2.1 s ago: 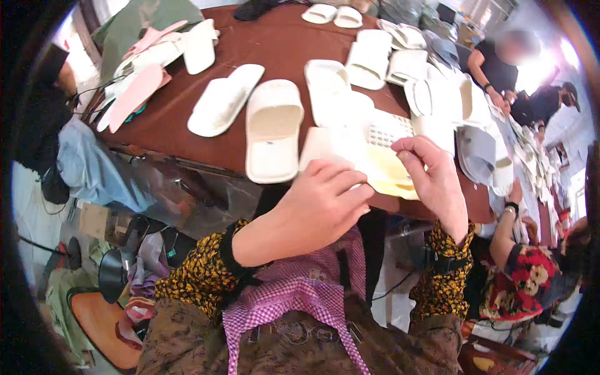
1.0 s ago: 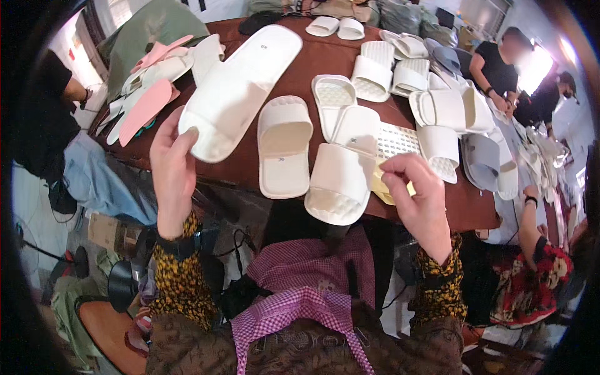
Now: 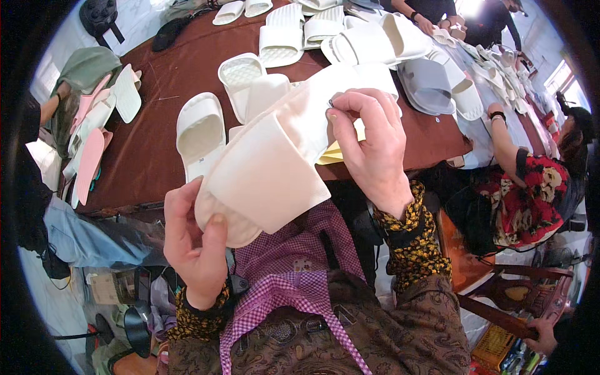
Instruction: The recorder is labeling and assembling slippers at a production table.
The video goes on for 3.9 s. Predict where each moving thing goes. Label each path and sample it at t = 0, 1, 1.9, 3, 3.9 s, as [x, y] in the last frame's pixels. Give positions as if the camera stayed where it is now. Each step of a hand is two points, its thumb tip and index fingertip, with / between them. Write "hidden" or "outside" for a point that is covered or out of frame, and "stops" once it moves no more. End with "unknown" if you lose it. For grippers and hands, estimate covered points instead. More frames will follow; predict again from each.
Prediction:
white slide slipper: [277, 159] [276, 165] [277, 168] [242, 160] [230, 160]
left hand: [213, 221]/[196, 179] [223, 225]/[209, 190] [223, 223]/[209, 186] [187, 205]/[175, 172] [176, 203]/[161, 172]
right hand: [336, 115]/[343, 105] [332, 119]/[337, 115] [334, 126]/[338, 111] [356, 126]/[355, 114] [356, 160]/[346, 152]

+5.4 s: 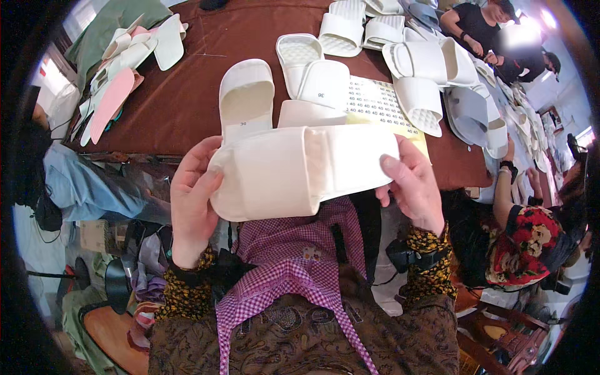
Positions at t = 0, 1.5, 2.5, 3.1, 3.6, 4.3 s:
white slide slipper: [302, 171] [340, 115] [421, 95] [385, 75] [392, 99] [393, 54]
white slide slipper, size 36: [319, 94] [299, 174] [305, 150] [311, 169] [339, 175] [363, 138]
left hand: [213, 165]/[218, 138] [268, 207]/[277, 198] [237, 217]/[248, 204] [252, 220]/[264, 212] [299, 213]/[309, 209] [297, 192]/[306, 193]
right hand: [386, 155]/[376, 137] [407, 159]/[400, 148] [443, 92]/[454, 70] [394, 118]/[416, 87] [405, 149]/[387, 126] [387, 136]/[378, 110]

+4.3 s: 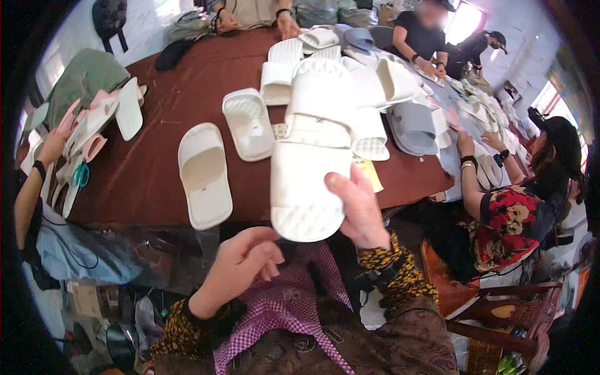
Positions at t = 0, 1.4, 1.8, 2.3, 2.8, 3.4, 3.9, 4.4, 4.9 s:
white slide slipper: [319, 103] [324, 80] stops
white slide slipper, size 36: [309, 183] [256, 88] stops
cream slide slipper: [205, 174] [205, 174] [205, 174] [207, 168] [179, 135] [161, 114] [125, 116] [143, 117] [165, 111]
white slide slipper, size 40: [248, 124] [248, 124] [229, 133] [233, 125] [246, 93] [240, 101] [212, 142] [214, 138] [228, 136]
left hand: [264, 240]/[273, 239] [211, 205]/[220, 202] [223, 211]/[242, 219] [220, 212]/[231, 214] [201, 192]/[213, 188] [205, 165]/[211, 159] [191, 168]/[193, 160] [208, 177]/[206, 168] [243, 184]/[238, 173]
right hand: [333, 175]/[323, 150] [256, 91]/[252, 74] [223, 114]/[208, 102] [228, 101]/[215, 86] [263, 65]/[264, 46] [273, 77]/[288, 61] [262, 131]/[257, 136] [255, 131]/[244, 140] [236, 137]/[227, 143]

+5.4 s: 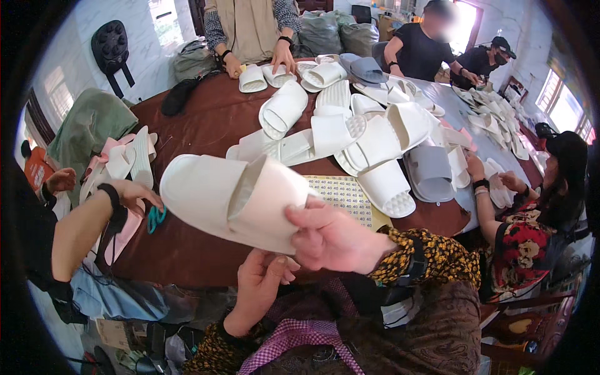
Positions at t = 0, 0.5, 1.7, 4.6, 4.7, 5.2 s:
white slide slipper: [330, 134] [330, 134] [331, 137] [456, 178] [457, 178] [455, 197]
white slide slipper, size 36: [262, 148] [262, 148] [273, 152] hidden hidden [460, 208]
cream slide slipper: [206, 192] [344, 76] hidden hidden hidden hidden
white slide slipper, size 40: [270, 204] [388, 74] hidden hidden hidden hidden
left hand: [278, 256]/[279, 245] [236, 238]/[238, 231] [257, 157]/[250, 151] [442, 166]/[445, 174] [444, 168]/[447, 176] [442, 165]/[448, 181]
right hand: [289, 201]/[278, 203] [406, 73]/[402, 74] [357, 120]/[355, 105] [458, 198]/[463, 172] [459, 198]/[464, 172] [467, 205]/[479, 176]

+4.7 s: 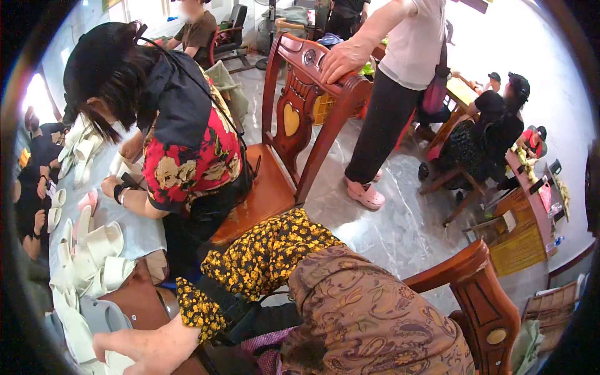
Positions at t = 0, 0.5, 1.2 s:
white slide slipper: [118, 362] outside outside
left hand: [113, 352]/[117, 330] [115, 368]/[122, 343] unknown
right hand: outside/[109, 355] outside/[107, 370] [132, 362]/[116, 349]

